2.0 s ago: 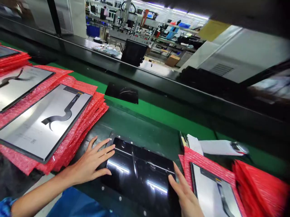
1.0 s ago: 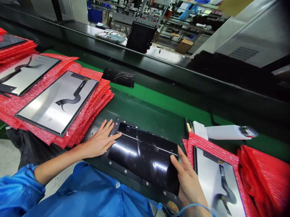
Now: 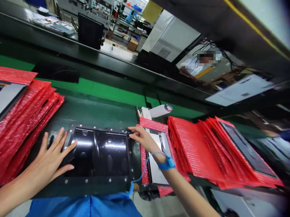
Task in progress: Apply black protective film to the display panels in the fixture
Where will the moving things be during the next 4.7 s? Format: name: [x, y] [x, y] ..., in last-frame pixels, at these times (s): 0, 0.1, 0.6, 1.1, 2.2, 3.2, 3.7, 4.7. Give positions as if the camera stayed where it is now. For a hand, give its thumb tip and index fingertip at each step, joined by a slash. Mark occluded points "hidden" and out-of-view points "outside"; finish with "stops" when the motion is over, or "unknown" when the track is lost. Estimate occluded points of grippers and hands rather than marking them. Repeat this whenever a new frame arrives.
glossy black film sheet: [99, 153] [95, 156] [93, 175] [91, 156] [87, 147] [106, 145] [108, 105] [68, 75]
thin black plastic bezel: [153, 98] [153, 98] [153, 98] [153, 98] [153, 98] [153, 98] [153, 98] [128, 88]
silver-backed display panel with ribbon cable: [159, 158] [159, 158] [159, 158] [159, 158] [159, 158] [159, 158] [159, 158] [163, 166]
left hand: [73, 159]/[76, 143] [75, 151]/[77, 136] [78, 146]/[81, 128] [75, 143]/[79, 127] [66, 166]/[73, 144] [73, 189]/[68, 143] [86, 108]/[85, 106] [130, 96]/[125, 92]
right hand: [129, 134]/[128, 130] [126, 134]/[126, 130] [125, 135]/[128, 130] [130, 127]/[130, 130] [130, 161]/[131, 147] [106, 134]/[102, 126] [143, 107]/[144, 98] [164, 190]/[168, 172]

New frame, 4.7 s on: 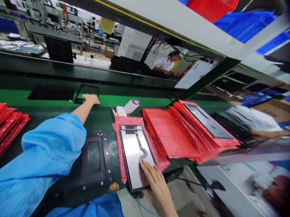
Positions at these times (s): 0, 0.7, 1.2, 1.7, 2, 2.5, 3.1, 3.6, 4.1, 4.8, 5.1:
glossy black film sheet: hidden hidden [121, 156] [55, 167] [54, 166] [52, 168] [51, 169] [59, 161] [62, 155] [66, 160] [68, 160]
thin black plastic bezel: [87, 94] [71, 164] [61, 165] hidden hidden hidden hidden hidden hidden hidden hidden
silver-backed display panel with ribbon cable: [138, 158] [130, 146] stops
left hand: [101, 101]/[97, 98] [43, 192]/[54, 179] [45, 195]/[53, 170] [41, 177]/[44, 153] [40, 174]/[43, 151] [37, 170]/[43, 150] [40, 183]/[46, 155] [45, 169]/[47, 150] [50, 159]/[50, 139] [33, 189]/[42, 160] [36, 184]/[44, 158]

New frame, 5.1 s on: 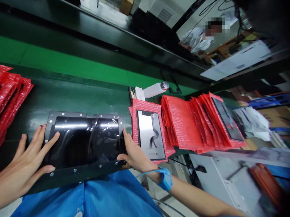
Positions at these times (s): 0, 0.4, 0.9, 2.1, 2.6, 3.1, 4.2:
glossy black film sheet: [85, 142] [85, 146] [81, 152] hidden hidden hidden hidden
stack of silver-backed display panels with ribbon cables: hidden hidden hidden hidden outside outside [99, 83]
bunch of red bubble wrap sleeves: [7, 87] [7, 87] [7, 87] [7, 87] outside [23, 131] [91, 106]
left hand: [51, 158]/[56, 136] [57, 164]/[52, 136] [64, 167]/[47, 139] [42, 12]/outside unknown
right hand: [118, 155]/[122, 127] [120, 127]/[119, 115] [98, 125]/[90, 116] [89, 113]/[88, 103] outside outside [119, 81]/[117, 75]

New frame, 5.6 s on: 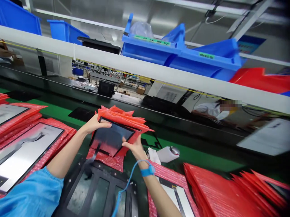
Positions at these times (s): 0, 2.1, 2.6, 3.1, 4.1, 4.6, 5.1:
stack of silver-backed display panels with ribbon cables: [112, 137] hidden [109, 134] [103, 133] [104, 129] [104, 128] [105, 126]
red bubble wrap sleeve: hidden hidden [117, 146] [112, 122] hidden hidden hidden

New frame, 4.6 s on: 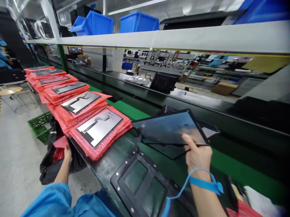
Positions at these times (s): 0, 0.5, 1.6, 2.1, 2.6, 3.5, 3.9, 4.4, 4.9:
thin black plastic bezel: [170, 149] [170, 149] [170, 149] [170, 149] [162, 164] [144, 194] [156, 203] [154, 201] [163, 207]
stack of silver-backed display panels with ribbon cables: [168, 128] [169, 127] [173, 134] [195, 142] [248, 172] [245, 170] [250, 174] stops

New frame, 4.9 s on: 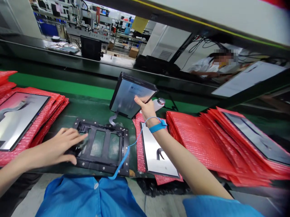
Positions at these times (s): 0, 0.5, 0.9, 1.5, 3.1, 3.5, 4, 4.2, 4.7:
stack of silver-backed display panels with ribbon cables: [132, 96] [133, 96] [125, 96] [113, 92] [111, 91] [114, 93] [115, 93] [114, 94] [114, 96]
left hand: [79, 154]/[89, 135] [133, 90]/[128, 79] [124, 89]/[118, 85] [110, 87]/[107, 85] [111, 86]/[106, 84] [110, 88]/[107, 86] [110, 88]/[107, 87] [110, 88]/[106, 88] [115, 88]/[110, 78]
right hand: [135, 98]/[137, 96] [136, 97]/[140, 93] [126, 98]/[136, 96] [115, 113]/[124, 103] [182, 177]/[186, 178] [190, 187]/[191, 189] [153, 96]/[159, 80] [126, 83]/[128, 73] [118, 86]/[118, 74]

